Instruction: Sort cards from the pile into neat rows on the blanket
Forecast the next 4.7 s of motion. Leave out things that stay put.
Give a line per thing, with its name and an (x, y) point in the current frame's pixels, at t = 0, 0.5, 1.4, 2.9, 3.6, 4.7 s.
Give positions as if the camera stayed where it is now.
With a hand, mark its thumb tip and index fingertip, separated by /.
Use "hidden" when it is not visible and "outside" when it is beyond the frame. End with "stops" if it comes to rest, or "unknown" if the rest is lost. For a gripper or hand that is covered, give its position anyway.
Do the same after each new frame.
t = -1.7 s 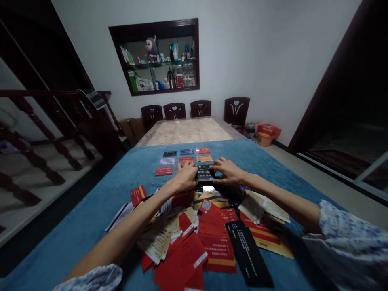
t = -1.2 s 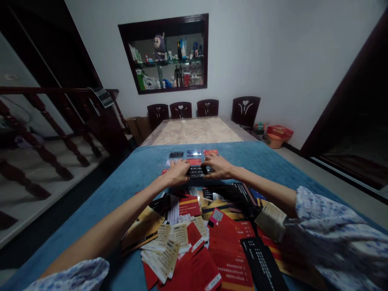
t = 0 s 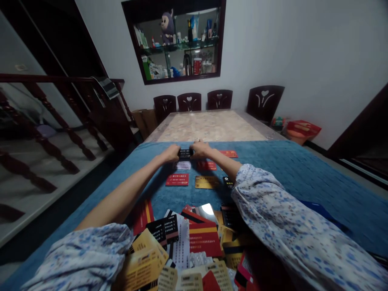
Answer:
left hand: (176, 158)/(180, 154) (176, 159)/(181, 156) (176, 160)/(179, 157) (199, 171)/(201, 173) (226, 212)/(232, 216) (222, 201)/(225, 204)
right hand: (191, 159)/(190, 152) (191, 159)/(190, 153) (192, 158)/(191, 155) (237, 173)/(232, 174) (248, 210)/(241, 208) (242, 208)/(235, 202)

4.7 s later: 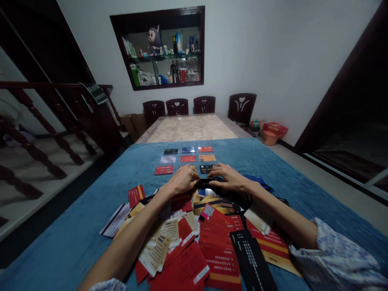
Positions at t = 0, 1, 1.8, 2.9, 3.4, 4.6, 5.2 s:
black card with white text: (205, 183) (207, 170) (207, 170) (202, 169) (200, 169) (175, 159) (171, 150)
left hand: (197, 181)/(199, 183) (198, 177)/(203, 178) (193, 176)/(203, 161) (191, 171)/(195, 166) (190, 175)/(193, 165) (169, 166)/(171, 159) (164, 156)/(167, 152)
right hand: (209, 183)/(206, 181) (212, 174)/(208, 174) (212, 169)/(210, 168) (208, 175)/(203, 162) (209, 175)/(203, 162) (183, 164)/(182, 156) (178, 155)/(177, 150)

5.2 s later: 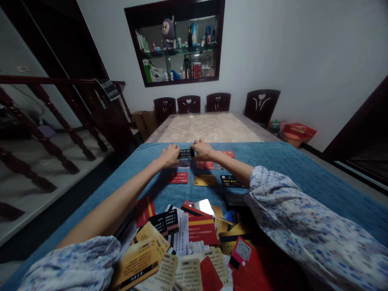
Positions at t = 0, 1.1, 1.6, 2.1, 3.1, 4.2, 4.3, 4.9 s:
black card with white text: (237, 200) (237, 200) (237, 200) (237, 200) (237, 200) (238, 199) (238, 199) (238, 188)
left hand: (177, 159)/(180, 155) (176, 159)/(180, 157) (176, 160)/(180, 157) (174, 157)/(178, 153) (194, 168)/(197, 168) (232, 205)/(232, 199) (231, 203)/(233, 198) (224, 189)/(228, 196)
right hand: (193, 159)/(191, 152) (192, 158)/(191, 154) (193, 157)/(191, 155) (195, 153)/(192, 150) (234, 170)/(230, 172) (251, 207)/(239, 194) (252, 206)/(239, 195) (251, 193)/(242, 191)

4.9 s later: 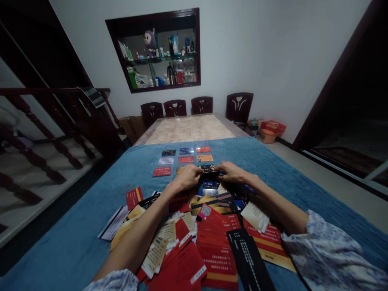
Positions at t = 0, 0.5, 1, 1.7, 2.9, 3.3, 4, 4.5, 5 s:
black card with white text: (210, 175) (208, 172) (210, 170) (205, 174) (204, 170) (204, 169) (200, 171) (188, 166) (176, 161)
left hand: (198, 175)/(202, 181) (196, 176)/(201, 178) (197, 171)/(203, 169) (192, 177)/(201, 170) (193, 174)/(196, 167) (193, 177)/(198, 166) (191, 177)/(194, 167) (178, 173)/(182, 167) (169, 166)/(172, 161)
right hand: (219, 177)/(214, 177) (217, 172)/(213, 173) (212, 167)/(208, 165) (212, 173)/(205, 169) (212, 177)/(206, 165) (212, 175)/(207, 163) (208, 176)/(203, 164) (195, 173)/(193, 163) (183, 165)/(183, 158)

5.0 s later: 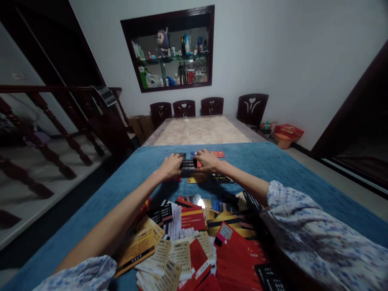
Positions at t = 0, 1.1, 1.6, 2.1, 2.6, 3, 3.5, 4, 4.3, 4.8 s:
black card with white text: (189, 166) (180, 155) stops
left hand: (179, 171)/(183, 165) (172, 160)/(176, 157) (173, 161)/(176, 159) (172, 160)/(176, 155) (175, 159)/(178, 152) (189, 167)/(193, 160) (218, 184)/(224, 178) (257, 198)/(258, 195) (272, 199)/(268, 197) (271, 191)/(273, 192)
right hand: (195, 170)/(195, 162) (185, 159)/(185, 155) (186, 158)/(185, 156) (186, 159)/(185, 154) (197, 158)/(195, 155) (219, 167)/(216, 167) (251, 181)/(247, 181) (282, 194)/(274, 188) (285, 199)/(275, 191) (288, 196)/(276, 189)

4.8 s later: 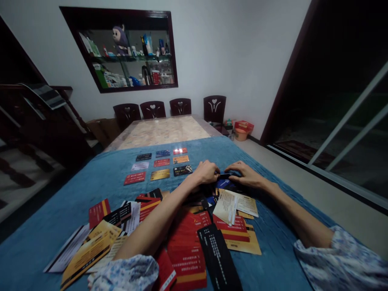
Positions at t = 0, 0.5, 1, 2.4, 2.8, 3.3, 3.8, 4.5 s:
dark blue card: (225, 175) (223, 169) (221, 166) (211, 164) (203, 163) (190, 162) (176, 160) (164, 152)
left hand: (217, 176)/(220, 176) (209, 169)/(214, 173) (209, 167)/(215, 167) (198, 167)/(204, 161) (192, 168)/(196, 161) (181, 169)/(184, 161) (167, 167)/(170, 158) (158, 158)/(160, 153)
right hand: (230, 177)/(224, 174) (228, 171)/(225, 171) (228, 170)/(223, 161) (220, 168)/(216, 160) (211, 167)/(208, 159) (197, 168)/(193, 158) (182, 166)/(180, 157) (170, 157)/(169, 151)

